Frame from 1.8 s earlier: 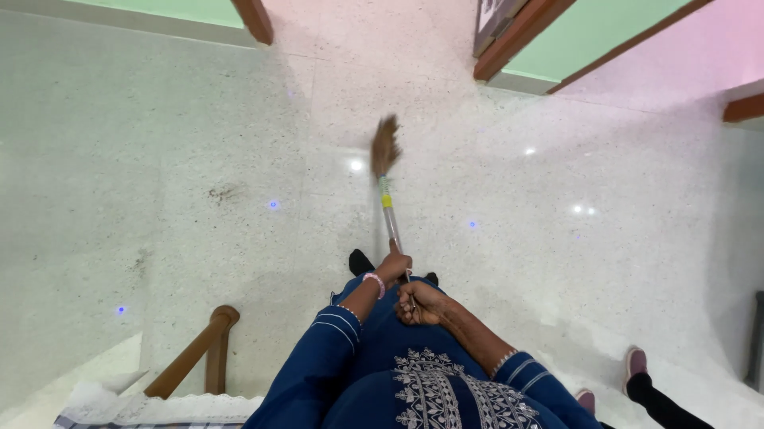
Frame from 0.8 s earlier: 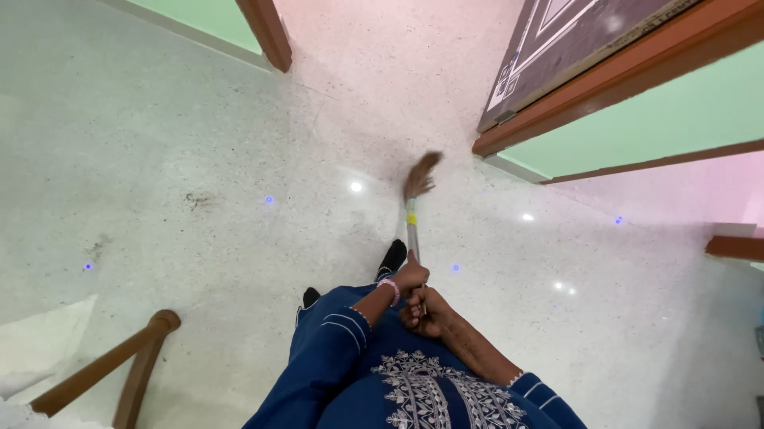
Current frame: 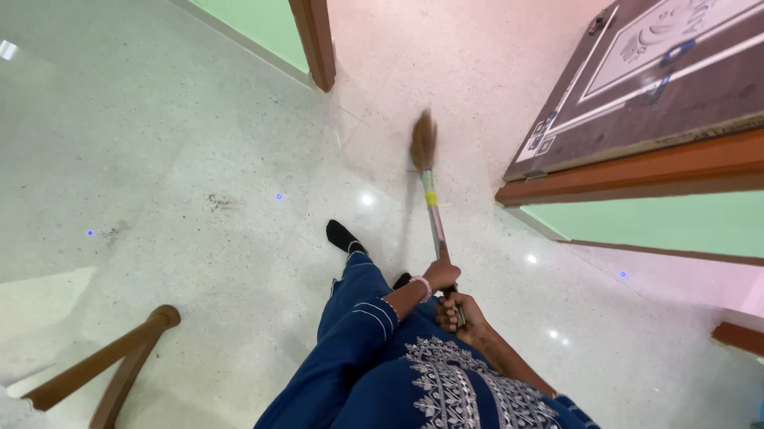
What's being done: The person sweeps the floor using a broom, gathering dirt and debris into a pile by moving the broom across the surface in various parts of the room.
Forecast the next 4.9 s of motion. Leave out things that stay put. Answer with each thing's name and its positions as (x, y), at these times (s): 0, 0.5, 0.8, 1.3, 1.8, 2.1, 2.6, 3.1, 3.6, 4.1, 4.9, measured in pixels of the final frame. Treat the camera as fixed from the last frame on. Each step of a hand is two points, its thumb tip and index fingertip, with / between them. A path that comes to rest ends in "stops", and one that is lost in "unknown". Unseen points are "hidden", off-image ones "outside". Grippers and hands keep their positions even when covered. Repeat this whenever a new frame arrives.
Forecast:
grass broom with metal handle: (431, 198) (368, 160) (274, 133) (291, 127) (213, 115) (271, 223) (358, 272) (348, 259) (241, 169) (339, 173) (243, 148)
left hand: (452, 269)/(433, 240) (396, 223)/(382, 204) (328, 182)/(307, 172) (349, 167)/(322, 158) (310, 103)/(284, 126) (322, 147)/(318, 183) (343, 206)/(350, 203) (330, 193)/(346, 214) (259, 95)/(267, 137) (302, 96)/(328, 127) (251, 64)/(270, 114)
right hand: (444, 302)/(450, 301) (381, 244)/(389, 243) (323, 203)/(331, 198) (336, 191)/(344, 184) (335, 113)/(335, 105) (349, 134)/(350, 120) (356, 201)/(364, 197) (339, 186)/(341, 177) (278, 85)/(278, 80) (302, 59)/(297, 59) (273, 45)/(271, 42)

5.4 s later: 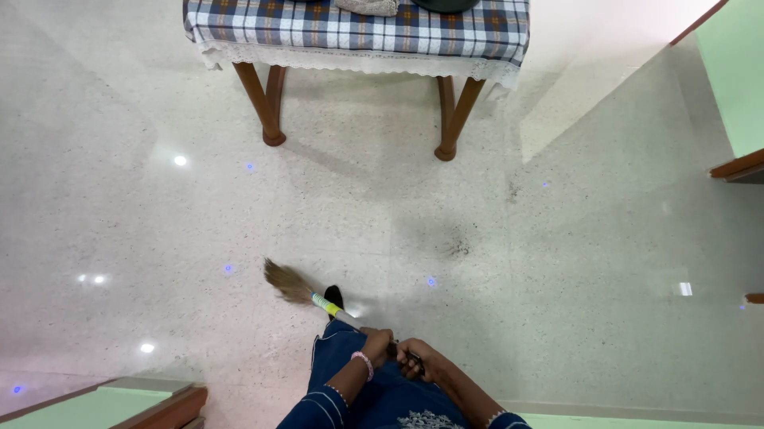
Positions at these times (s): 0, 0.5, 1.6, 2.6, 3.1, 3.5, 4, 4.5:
grass broom with metal handle: (333, 310) (392, 238) (270, 210) (414, 119) (438, 133) (430, 130) (425, 95) (438, 74)
left hand: (396, 333)/(361, 327) (412, 297)/(393, 275) (321, 235)/(296, 235) (420, 166)/(405, 154) (440, 183)/(425, 172) (435, 179)/(424, 164) (426, 152)/(413, 140) (416, 120)/(415, 106)
right hand: (401, 358)/(412, 355) (399, 315)/(404, 317) (320, 245)/(321, 246) (406, 170)/(407, 171) (427, 183)/(425, 185) (423, 179)/(421, 179) (423, 133)/(419, 135) (406, 102)/(407, 103)

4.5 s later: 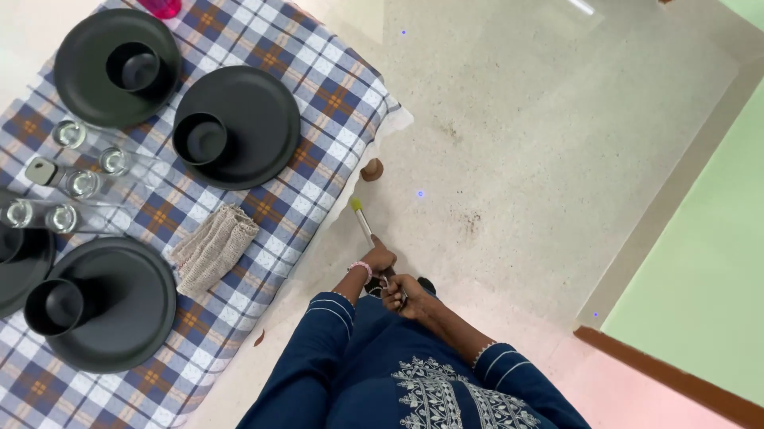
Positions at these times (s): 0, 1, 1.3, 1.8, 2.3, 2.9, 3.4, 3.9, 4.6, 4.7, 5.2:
grass broom with metal handle: (357, 205) (448, 277) (462, 318) (511, 274) (489, 390) (445, 315) (504, 309) outside (506, 393) (519, 376) outside
left hand: (393, 261)/(365, 238) (488, 362)/(460, 329) (497, 384)/(469, 352) (516, 355)/(487, 316) outside/(432, 410) (399, 358)/(402, 326) (444, 357)/(454, 320) outside (454, 423)/(456, 386) (471, 409)/(471, 373) outside
right hand: (392, 289)/(390, 285) (495, 406)/(490, 398) (501, 420)/(497, 418) (514, 408)/(503, 393) outside (390, 373)/(394, 381) (426, 381)/(429, 378) outside outside outside outside

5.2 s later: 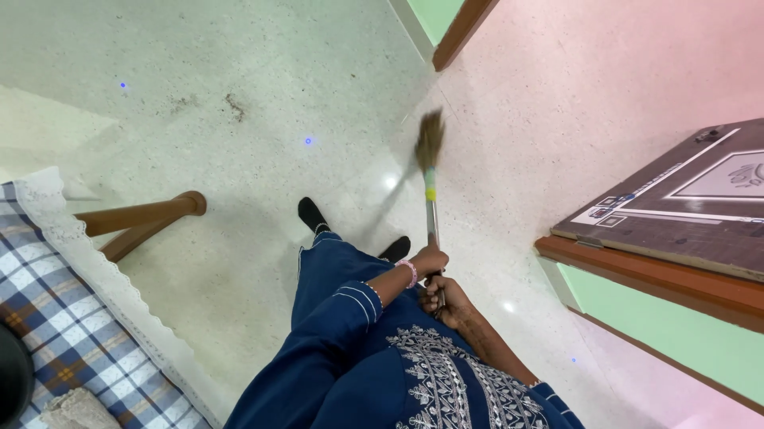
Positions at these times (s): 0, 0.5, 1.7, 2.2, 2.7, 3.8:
grass broom with metal handle: (431, 194) (337, 125) (222, 104) (192, 27) (354, 92) outside
left hand: (442, 257)/(423, 233) (358, 193)/(341, 174) (259, 167)/(254, 154) (265, 118)/(240, 97) (365, 145)/(366, 131) (406, 55)/(389, 47)
right hand: (427, 286)/(432, 284) (331, 210)/(340, 210) (202, 173)/(212, 170) (245, 145)/(248, 140) (324, 145)/(334, 144) (387, 67)/(394, 65)

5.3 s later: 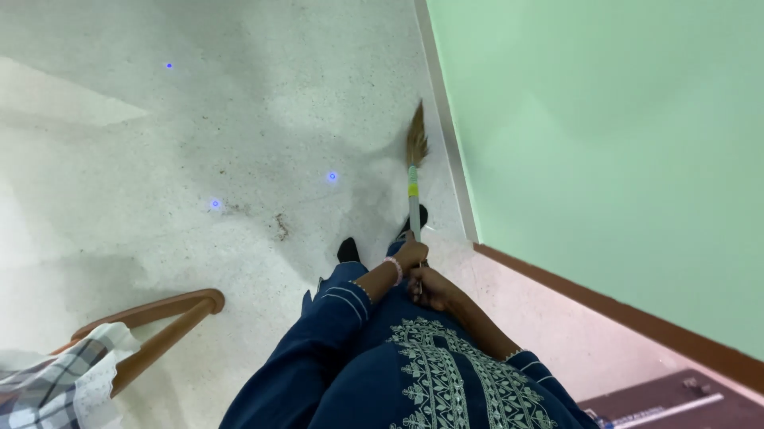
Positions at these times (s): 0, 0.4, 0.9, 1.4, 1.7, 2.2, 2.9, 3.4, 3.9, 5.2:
grass broom with metal handle: (413, 191) (330, 171) (446, 164) (327, 226) (242, 219) (393, 143) (302, 118) (386, 29) (336, 23) outside
left hand: (422, 249)/(400, 233) (394, 205)/(362, 205) (486, 225)/(477, 218) (377, 266)/(359, 255) (316, 251)/(287, 247) (424, 207)/(405, 186) (365, 150)/(336, 152) (443, 101)/(410, 92) (390, 90)/(363, 87) outside
right hand: (412, 278)/(415, 281) (407, 231)/(414, 227) (474, 247)/(481, 246) (360, 299)/(370, 296) (314, 287)/(321, 281) (402, 230)/(407, 228) (371, 168)/(377, 163) (438, 116)/(441, 114) (371, 85)/(379, 82) outside

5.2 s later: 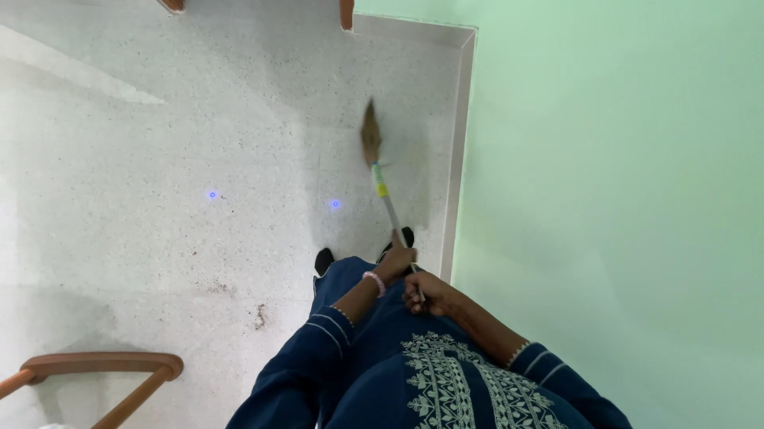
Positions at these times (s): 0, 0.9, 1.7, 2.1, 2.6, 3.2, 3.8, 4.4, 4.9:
grass broom with metal handle: (382, 188) (465, 136) (441, 64) (368, 64) (253, 12) (276, 7) (232, 201) (330, 208) (175, 141)
left hand: (414, 255)/(388, 232) (475, 211)/(454, 184) (457, 152)/(436, 129) (409, 137)/(383, 126) (351, 67)/(312, 64) (336, 19)/(311, 37) (296, 110)/(291, 158) (305, 142)/(332, 171) (171, 49)/(196, 94)
right hand: (407, 285)/(417, 286) (461, 231)/(466, 231) (443, 164)/(446, 163) (395, 149)/(398, 150) (352, 85)/(350, 84) (341, 32)/(343, 25) (322, 94)/(322, 101) (295, 129)/(300, 127) (157, 19)/(164, 26)

